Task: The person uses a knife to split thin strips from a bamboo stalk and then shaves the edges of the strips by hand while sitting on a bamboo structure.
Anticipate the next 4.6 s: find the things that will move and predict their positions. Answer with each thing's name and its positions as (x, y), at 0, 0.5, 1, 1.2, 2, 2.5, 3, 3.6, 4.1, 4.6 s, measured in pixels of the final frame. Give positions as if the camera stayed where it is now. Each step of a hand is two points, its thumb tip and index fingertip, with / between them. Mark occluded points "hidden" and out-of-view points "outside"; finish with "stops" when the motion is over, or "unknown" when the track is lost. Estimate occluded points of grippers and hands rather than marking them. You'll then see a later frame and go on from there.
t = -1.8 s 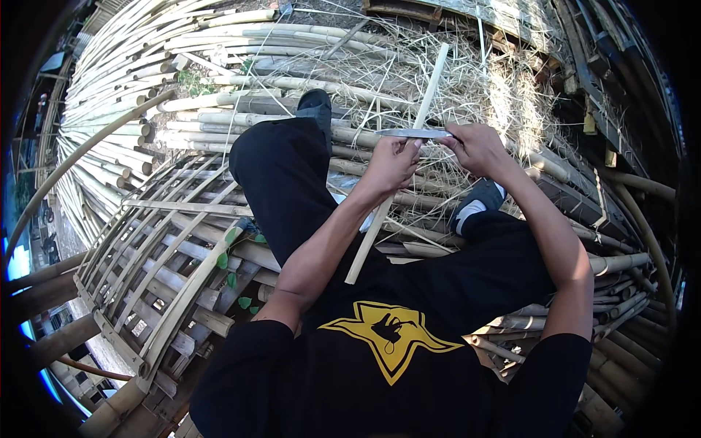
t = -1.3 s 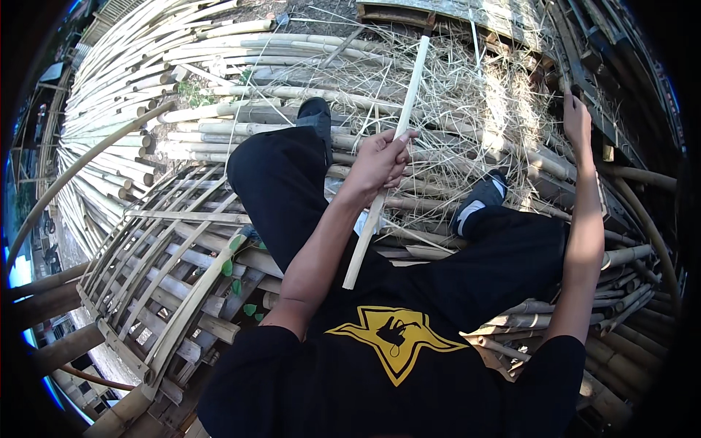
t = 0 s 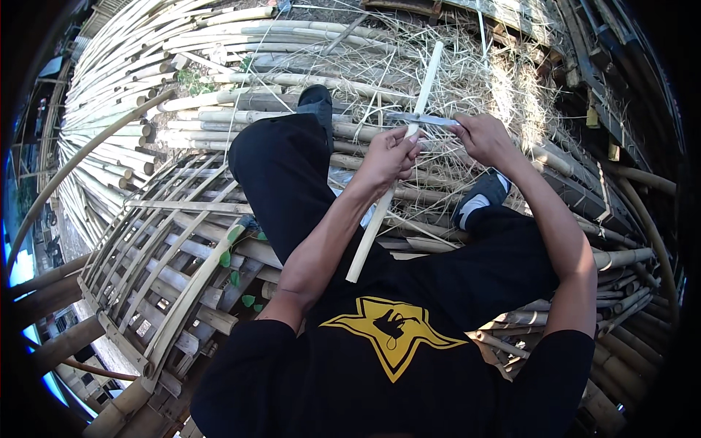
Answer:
pale flat bamboo strip: (403, 155) (410, 148) (407, 147) (409, 149) (411, 155) (408, 159) (408, 173) (402, 152) (399, 171) (414, 169)
steel knife with black handle: (438, 122) (488, 95) (429, 124) (438, 123) (439, 115) (438, 125) (522, 94) (431, 126) (467, 93) (509, 86)
left hand: (417, 134)/(426, 139) (418, 134)/(426, 137) (412, 126)/(422, 135) (415, 127)/(423, 137) (423, 134)/(429, 139) (426, 141)/(429, 147) (426, 160)/(432, 166) (417, 136)/(424, 141) (413, 148)/(412, 158) (430, 156)/(434, 168)
right hand: (452, 126)/(463, 128) (496, 104)/(508, 120) (445, 132)/(458, 139) (450, 128)/(466, 136) (454, 123)/(468, 134) (450, 130)/(464, 136) (527, 101)/(532, 113) (444, 134)/(454, 143) (477, 98)/(487, 111) (501, 82)/(497, 102)

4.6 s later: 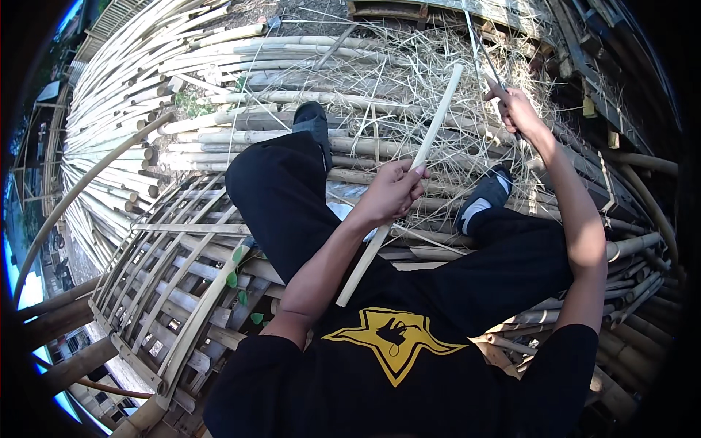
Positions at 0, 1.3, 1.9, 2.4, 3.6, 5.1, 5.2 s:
pale flat bamboo strip: (409, 181) (388, 190) (384, 199) hidden (386, 191) (365, 208) (370, 203)
steel knife with black handle: (498, 85) (430, 131) (491, 97) (517, 101) (477, 97) (549, 87) (550, 87)
left hand: (423, 167)/(428, 178) (413, 146)/(418, 158) (410, 155)/(414, 169) unknown
right hand: (490, 83)/(489, 103) (444, 137)/(453, 141) (496, 101)/(506, 115) (520, 108)/(529, 122) (485, 108)/(496, 120) (549, 89)/(551, 104) (550, 95)/(552, 103)

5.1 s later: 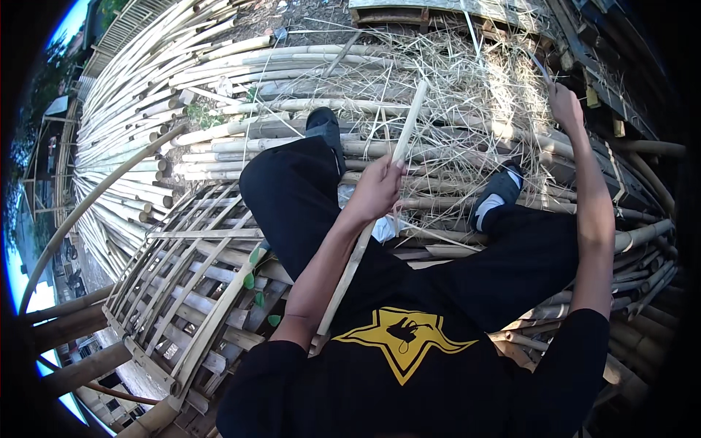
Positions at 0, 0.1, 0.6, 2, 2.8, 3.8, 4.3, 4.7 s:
pale flat bamboo strip: (378, 205) (382, 200) (391, 201) (393, 194) (387, 180) (411, 75) (420, 76) (433, 95)
steel knife with black handle: (547, 77) (547, 77) (431, 136) (525, 87) (543, 93) (452, 90) (461, 74) (456, 91)
left hand: (408, 166)/(410, 178) (407, 153)/(411, 166) (416, 153)/(419, 166) (416, 144)/(421, 157) (398, 125)/(407, 139) (397, 57)/(415, 71) (418, 77)/(425, 89) (450, 101)/(440, 113)
right hand: (547, 79)/(550, 94) (548, 84)/(551, 93) (450, 135)/(462, 140) (528, 92)/(534, 105) (541, 96)/(549, 109) (427, 117)/(430, 121) (452, 92)/(466, 118) (459, 103)/(474, 118)

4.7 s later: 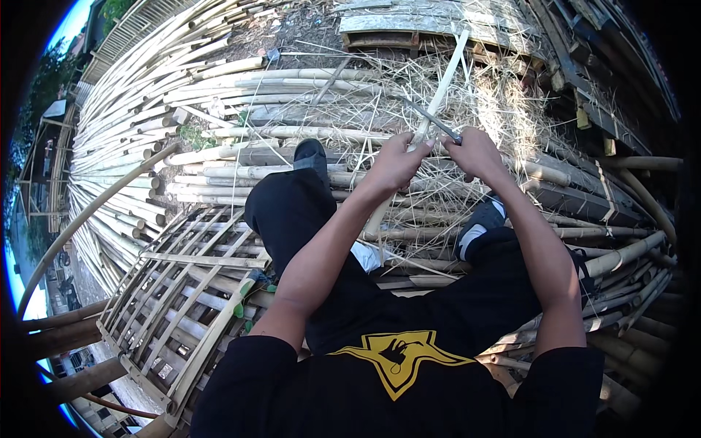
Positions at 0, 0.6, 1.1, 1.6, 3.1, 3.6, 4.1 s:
pale flat bamboo strip: (417, 136) (421, 146) (392, 141) (404, 144) (400, 136) (430, 156) (399, 165)
steel knife with black handle: (442, 127) (440, 141) (537, 95) (425, 144) (510, 103) (475, 102) (471, 132)
left hand: (434, 142)/(423, 154) (434, 169)/(419, 167) (409, 153)/(402, 161) (411, 151)/(404, 164) (410, 147)/(407, 168) (422, 171)/(407, 179) (404, 176)/(388, 172)
right hand: (444, 140)/(460, 154) (451, 150)/(461, 149) (533, 107)/(542, 117) (437, 157)/(449, 158) (506, 112)/(516, 125) (483, 112)/(486, 100) (476, 150)/(482, 143)

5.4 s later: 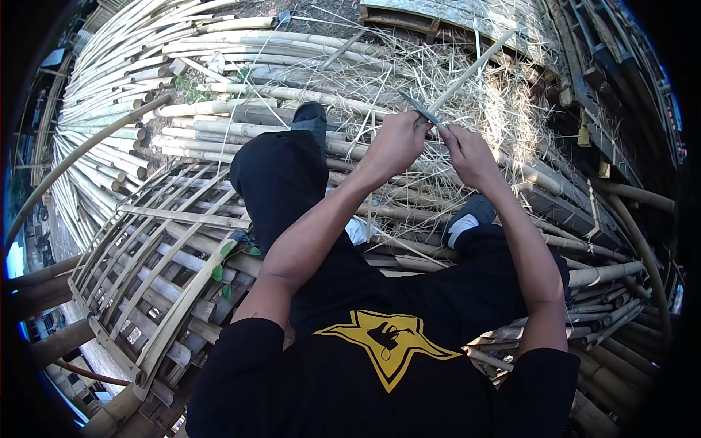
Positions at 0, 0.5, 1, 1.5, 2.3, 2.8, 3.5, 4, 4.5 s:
pale flat bamboo strip: (422, 118) (402, 115) (427, 106) (431, 115) (407, 108) (425, 112) (424, 115) (368, 86) (430, 107)
steel knife with black handle: (432, 118) (543, 86) (446, 104) (437, 117) (547, 78) (430, 115) (447, 108) (576, 97) (470, 99)
left hand: (429, 125)/(424, 122) (415, 126)/(405, 134) (427, 114)/(432, 126) (433, 122)/(435, 133) (408, 111)/(413, 122) (430, 124)/(426, 130) (429, 119)/(429, 127) (374, 97)/(377, 106) (434, 121)/(431, 127)
right hand: (442, 129)/(451, 143) (538, 95)/(535, 113) (457, 123)/(466, 128) (454, 130)/(461, 140) (548, 95)/(545, 100) (445, 129)/(454, 142) (458, 112)/(469, 116) (574, 97)/(575, 100) (465, 106)/(489, 132)

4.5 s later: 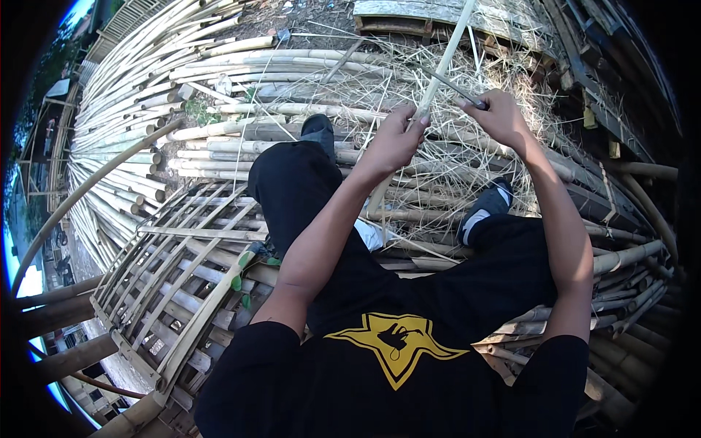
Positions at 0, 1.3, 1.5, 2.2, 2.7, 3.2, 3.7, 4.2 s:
pale flat bamboo strip: (424, 106) (433, 112) (431, 104) (425, 105) (428, 119) (422, 111) (435, 120) (420, 109)
steel knife with black handle: (463, 93) (456, 108) (466, 90) (439, 107) (450, 105) (476, 85) (452, 110) (502, 78)
right hand: (459, 101)/(487, 123) (468, 114)/(477, 115) (488, 103)/(496, 105) (453, 121)/(464, 125) (469, 112)/(479, 113) (489, 104)/(497, 112) (468, 117)/(477, 117) (510, 101)/(517, 108)

